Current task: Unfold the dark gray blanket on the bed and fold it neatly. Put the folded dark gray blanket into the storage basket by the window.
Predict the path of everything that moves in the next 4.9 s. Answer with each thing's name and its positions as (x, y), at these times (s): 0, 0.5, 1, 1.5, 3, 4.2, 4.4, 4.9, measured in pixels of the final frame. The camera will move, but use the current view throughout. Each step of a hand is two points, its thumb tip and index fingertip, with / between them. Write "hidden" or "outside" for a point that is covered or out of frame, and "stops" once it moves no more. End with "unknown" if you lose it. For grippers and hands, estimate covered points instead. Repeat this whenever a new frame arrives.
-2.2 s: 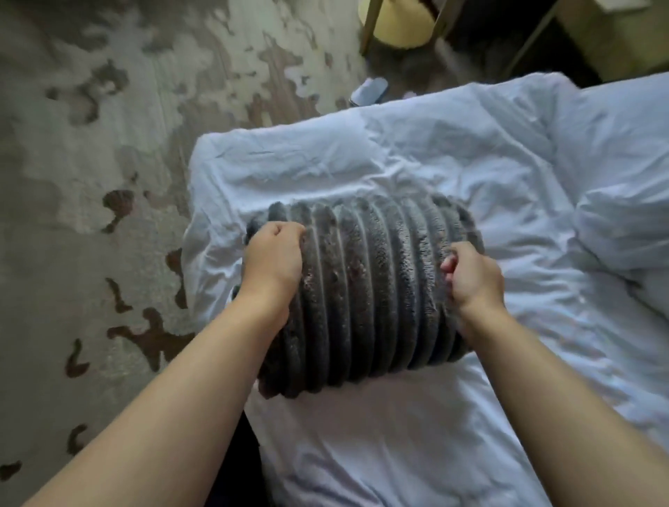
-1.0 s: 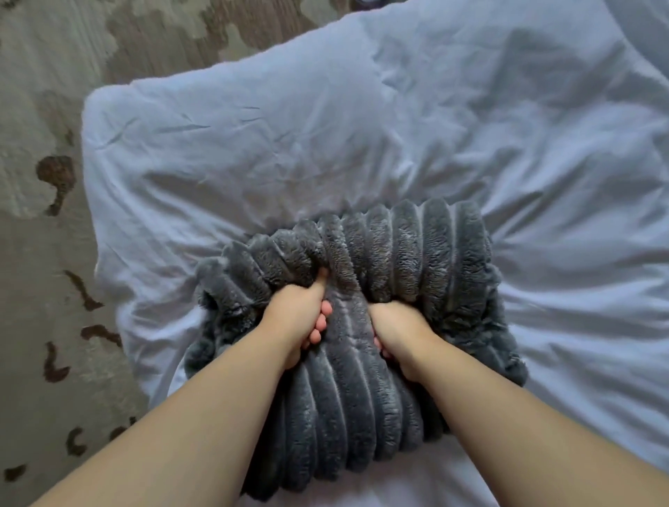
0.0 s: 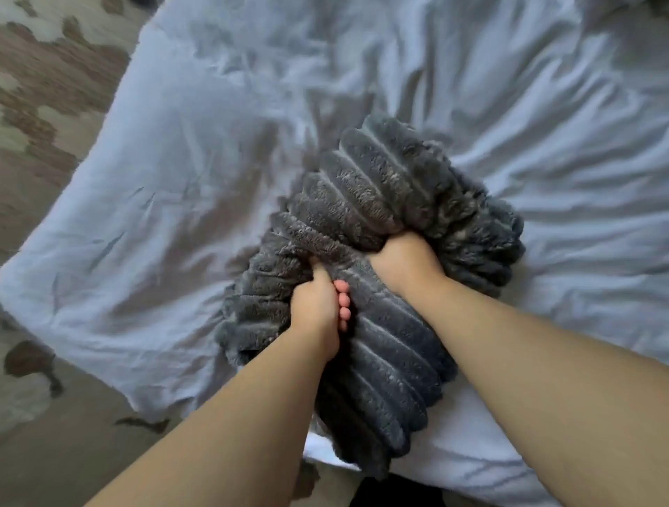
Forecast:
dark gray ribbed blanket: (364, 293) (398, 315) (415, 331) (439, 393) hidden hidden hidden hidden
left hand: (312, 251)/(343, 286) (374, 261)/(294, 234) (383, 309)/(366, 310) (344, 422)/(320, 318) unknown
right hand: (359, 242)/(370, 244) (461, 316)/(521, 323) (497, 340)/(462, 321) outside/(534, 283) unknown

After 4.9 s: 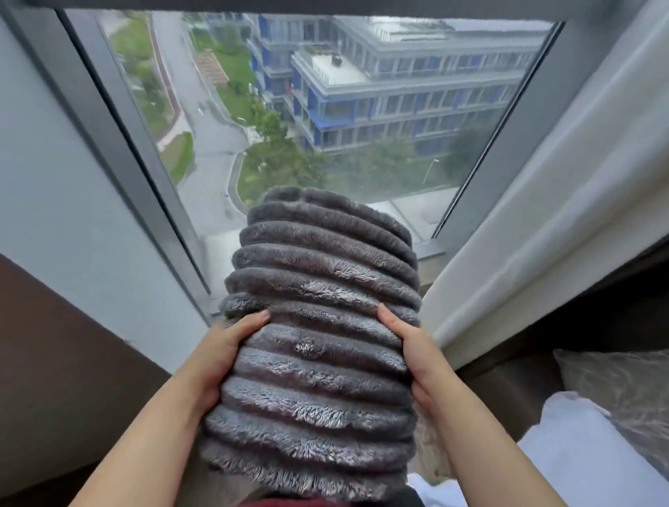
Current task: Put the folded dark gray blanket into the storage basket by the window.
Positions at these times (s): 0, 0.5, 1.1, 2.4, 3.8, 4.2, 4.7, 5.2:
dark gray ribbed blanket: (317, 343) (309, 217) (312, 285) (301, 341) (301, 353) (293, 360) (299, 356) (296, 355)
left hand: (273, 318)/(282, 319) (270, 199)/(277, 213) (295, 298)/(287, 333) (305, 354)/(304, 367) (276, 368)/(264, 383) (273, 374)/(263, 388) (273, 373)/(261, 385) (303, 360)/(317, 378)
right hand: (371, 308)/(371, 305) (334, 178)/(331, 190) (287, 247)/(280, 265) (284, 327)/(283, 330) (269, 357)/(253, 356) (267, 364)/(252, 364) (265, 358)/(251, 351) (304, 334)/(308, 319)

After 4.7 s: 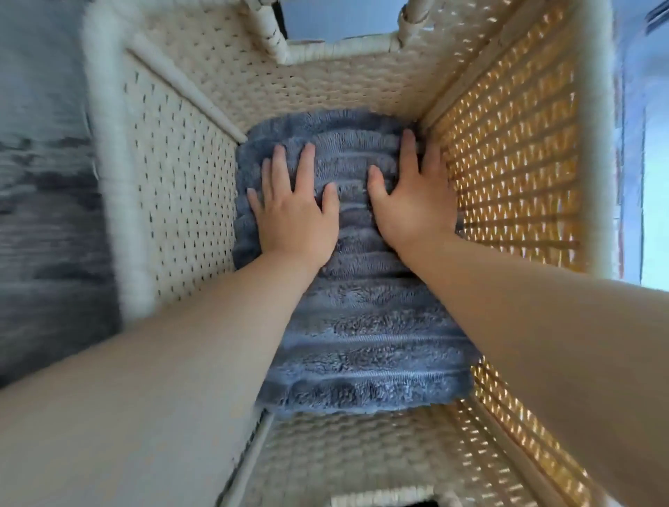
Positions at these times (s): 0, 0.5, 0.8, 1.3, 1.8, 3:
dark gray ribbed blanket: (355, 267) (351, 261) (346, 252) (343, 248) (349, 263) (351, 259)
left hand: (327, 183)/(306, 144) (318, 281)/(271, 304) (338, 263)/(296, 304) (345, 291)/(332, 319) (309, 183)/(266, 152) (319, 191)/(288, 169)
right hand: (376, 167)/(411, 133) (412, 306)/(462, 326) (380, 289)/(441, 323) (378, 299)/(424, 316) (384, 201)/(422, 157) (373, 197)/(400, 169)

